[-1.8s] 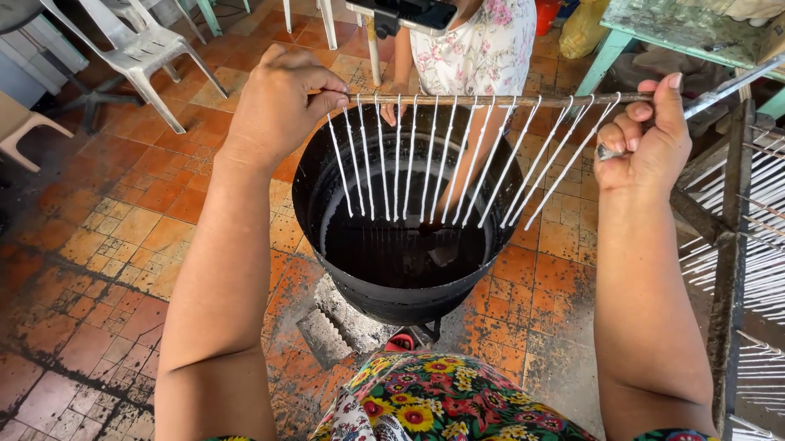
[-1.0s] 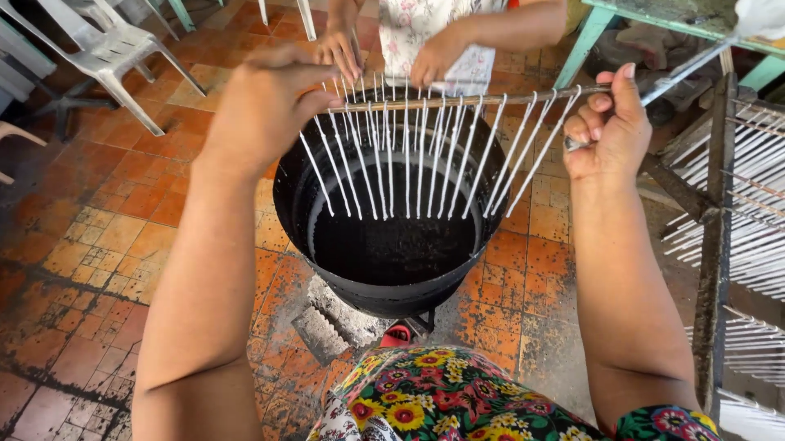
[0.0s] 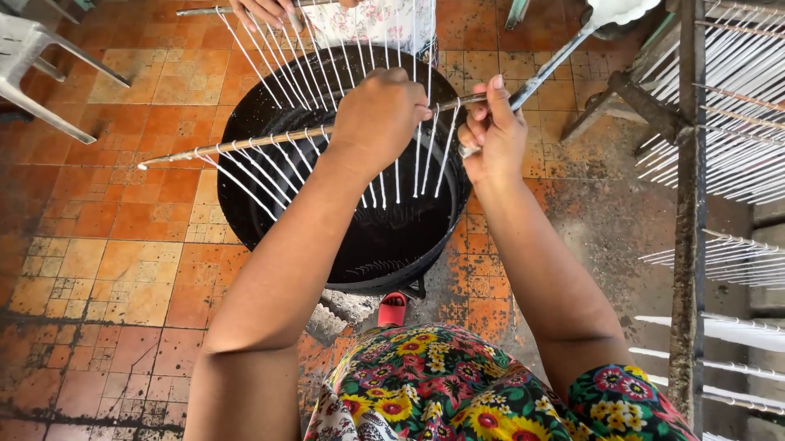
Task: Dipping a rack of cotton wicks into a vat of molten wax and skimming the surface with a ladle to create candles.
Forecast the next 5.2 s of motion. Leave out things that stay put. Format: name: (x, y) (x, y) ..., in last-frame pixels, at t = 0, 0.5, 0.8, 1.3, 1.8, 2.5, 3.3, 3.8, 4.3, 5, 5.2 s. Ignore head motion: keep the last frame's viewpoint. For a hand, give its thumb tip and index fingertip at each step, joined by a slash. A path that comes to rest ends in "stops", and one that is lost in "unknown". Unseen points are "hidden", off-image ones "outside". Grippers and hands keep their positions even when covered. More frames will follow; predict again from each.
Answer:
wooden stick with hanging white wicks: (325, 130) (338, 133) (347, 158) (355, 188) (353, 195) (384, 215) (387, 215) (386, 216) (364, 184) (313, 118) (306, 116)
wax-coated metal ladle: (562, 55) (560, 66) (545, 89) (572, 192) (537, 162) (554, 180) (560, 195) (565, 189) (596, 223) (559, 200) (547, 199)
left hand: (434, 114)/(416, 119) (300, 150)/(303, 135) (314, 175)/(314, 169) (322, 204)/(321, 198) (321, 212)/(322, 206) (360, 219)/(358, 219) (363, 227)/(361, 227) (361, 227)/(360, 226) (337, 199)/(340, 197) (282, 133)/(278, 134) (267, 134)/(267, 132)
right hand: (497, 82)/(478, 91) (503, 87)/(486, 95) (491, 113)/(474, 111) (502, 210)/(496, 200) (482, 191)/(462, 208) (481, 202)/(462, 215) (483, 207)/(462, 219) (482, 206)/(462, 217) (526, 266)/(512, 287) (543, 271)/(524, 263) (546, 270)/(528, 260)

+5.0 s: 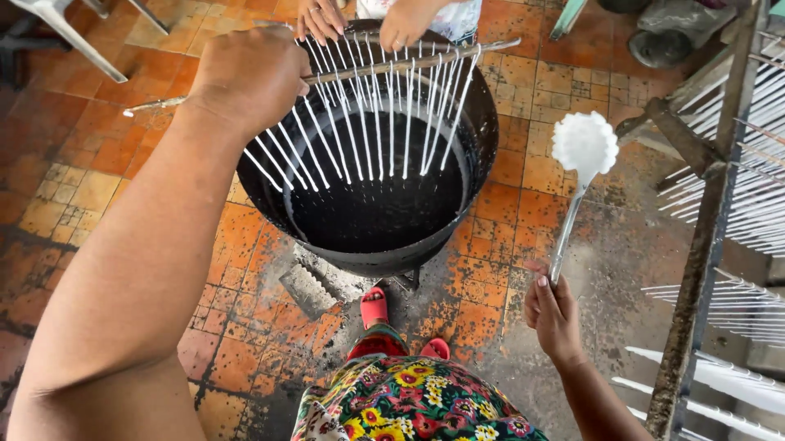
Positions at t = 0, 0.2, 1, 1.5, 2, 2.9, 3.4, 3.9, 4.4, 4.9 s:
wooden stick with hanging white wicks: (337, 76) (331, 71) (276, 59) (270, 76) (272, 87) (252, 104) (245, 96) (226, 85) (221, 92) (210, 80)
wax-coated metal ladle: (573, 208) (561, 206) (470, 208) (425, 204) (437, 208) (417, 142) (410, 192) (386, 144) (394, 226) (343, 173)
left hand: (304, 85)/(299, 86) (288, 82)/(289, 80) (218, 64)/(210, 59) (211, 78)/(206, 79) (220, 89)/(217, 95) (177, 129)/(176, 109) (188, 112)/(191, 103) (169, 98)/(170, 92) (176, 112)/(169, 93) (169, 102)/(149, 96)
right hand: (542, 278)/(524, 267) (545, 278)/(529, 266) (526, 242)/(509, 228) (456, 200)/(446, 206) (457, 211)/(463, 217) (456, 146)/(434, 148) (439, 188)/(435, 200) (410, 151)/(403, 151) (418, 220)/(410, 223) (342, 174)/(346, 178)

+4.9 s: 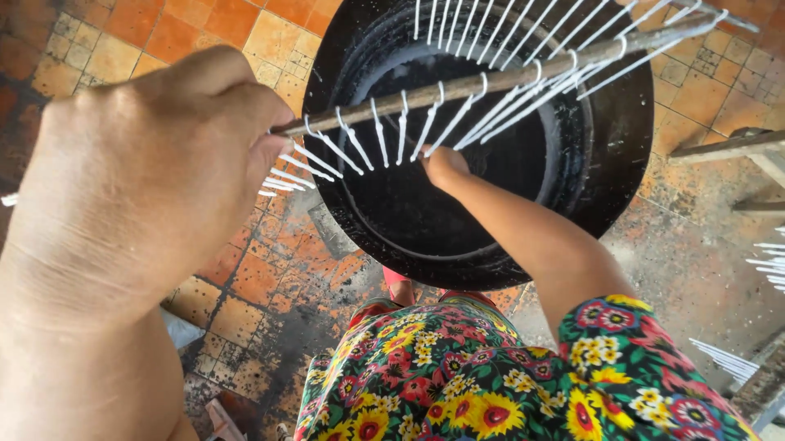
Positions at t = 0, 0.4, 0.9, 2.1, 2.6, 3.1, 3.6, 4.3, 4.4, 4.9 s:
wooden stick with hanging white wicks: (343, 115) (381, 95) (485, 108) (513, 179) (469, 188) (460, 170) (463, 162) (459, 163) (460, 163) (468, 165)
wax-coated metal ladle: (421, 149) (460, 216) (481, 267) (633, 358) (624, 335) (610, 302) (619, 272) (622, 260) (626, 257) (725, 231)
left hand: (284, 148)/(256, 134) (299, 109)/(281, 91) (390, 118)/(390, 96) (467, 196)/(451, 184) (437, 193)/(433, 187) (439, 170)/(436, 169) (436, 165)/(436, 165) (436, 167)/(437, 168) (436, 167)/(436, 167) (441, 168)/(442, 165)
right hand: (421, 153)/(421, 154) (507, 281)/(497, 255) (508, 345)/(510, 319) (581, 431)/(565, 421) (563, 407)/(553, 404) (550, 365)/(547, 367) (550, 321)/(543, 322) (551, 304)/(541, 305) (554, 298)/(544, 296) (628, 260)/(623, 248)

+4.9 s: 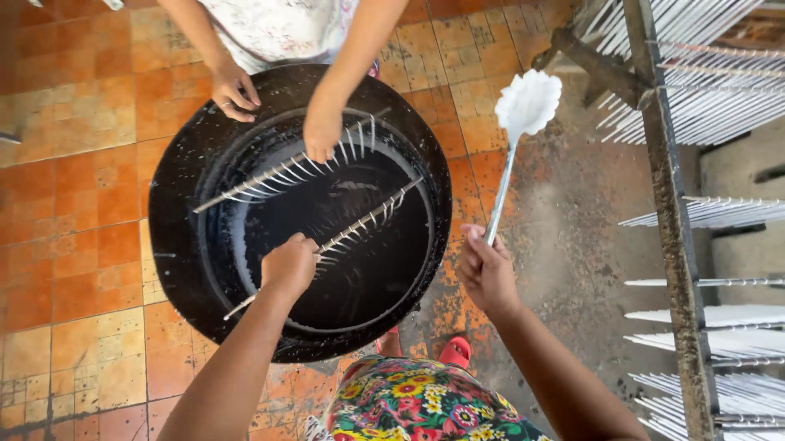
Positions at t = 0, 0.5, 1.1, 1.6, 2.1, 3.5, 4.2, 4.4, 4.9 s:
wooden stick with hanging white wicks: (334, 241) (282, 258) (255, 303) (245, 326) (241, 308) (267, 274) (307, 241) (314, 244) (328, 229)
wax-coated metal ladle: (507, 169) (496, 118) (534, 90) (544, 106) (546, 113) (595, 72) (608, 82) (610, 84) (636, 106)
left hand: (313, 259)/(316, 256) (241, 282)/(252, 279) (209, 329)/(225, 319) (347, 261)/(347, 261) (380, 236)/(374, 229) (142, 347)/(138, 342) (79, 325)/(67, 351) outside (167, 262)/(171, 257)
right hand: (472, 232)/(464, 226) (464, 167)/(444, 170) (453, 165)/(431, 176) (456, 179)/(433, 191) (456, 174)/(434, 182) (496, 129)/(469, 143) (509, 136)/(492, 150) (516, 136)/(499, 150) (550, 129)/(532, 145)

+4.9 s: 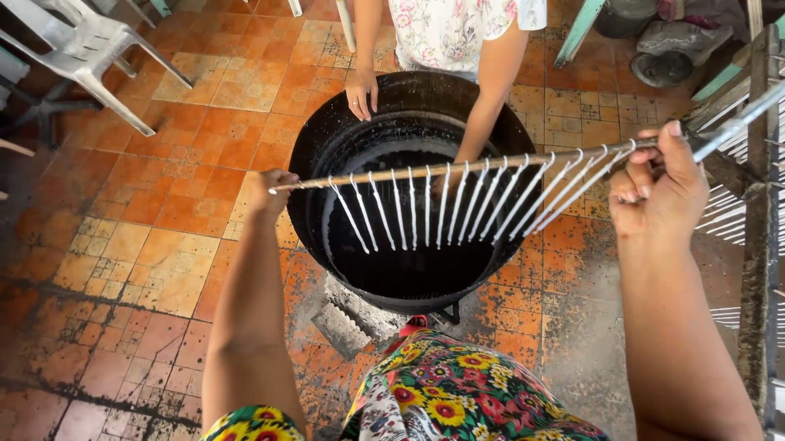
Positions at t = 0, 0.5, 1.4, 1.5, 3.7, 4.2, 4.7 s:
wooden stick with hanging white wicks: (454, 168) (459, 176) (449, 185) (444, 189) hidden hidden (203, 178)
wax-coated metal ladle: (748, 116) (724, 136) (721, 129) (727, 128) (463, 230) (393, 215) (432, 241)
left hand: (294, 182)/(297, 180) (302, 158)/(285, 172) (388, 202)/(388, 171) (389, 203)/(392, 179) unknown
right hand: (667, 126)/(648, 136) (666, 134)/(643, 144) (643, 149)/(625, 156) (644, 153)/(623, 159) (485, 222)/(482, 228) (412, 226)/(411, 227) (456, 235)/(449, 240)

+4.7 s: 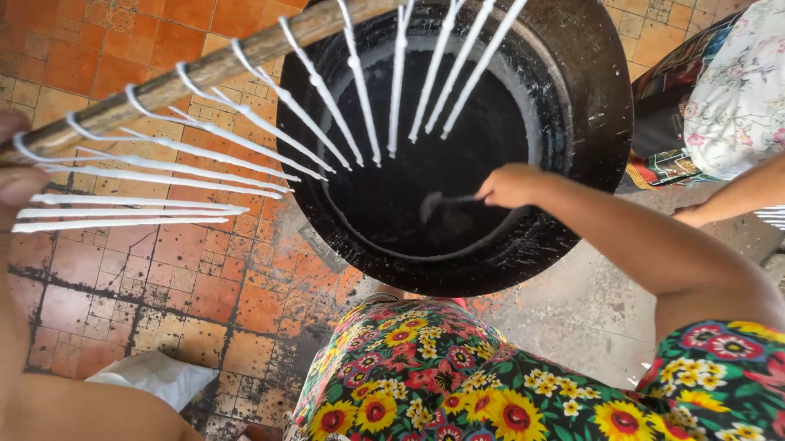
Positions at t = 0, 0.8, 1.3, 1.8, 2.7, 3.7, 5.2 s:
wooden stick with hanging white wicks: (141, 100) (273, 49) (431, 71) (431, 159) (419, 149) (428, 55) (467, 122)
wax-coated metal ladle: (454, 200) (427, 128) (526, 247) (517, 251) (500, 229) (687, 225) outside
left hand: (51, 167)/(30, 116) outside (393, 83)/(396, 74) (405, 164)/(404, 160) (398, 158)/(399, 156) (394, 65)/(394, 66) (317, 130)/(310, 118)
right hand: (485, 199)/(473, 199) (462, 175)/(451, 157) (553, 323)/(549, 299) (549, 331)/(544, 307) (518, 321)/(528, 286) (644, 304)/(689, 260) outside

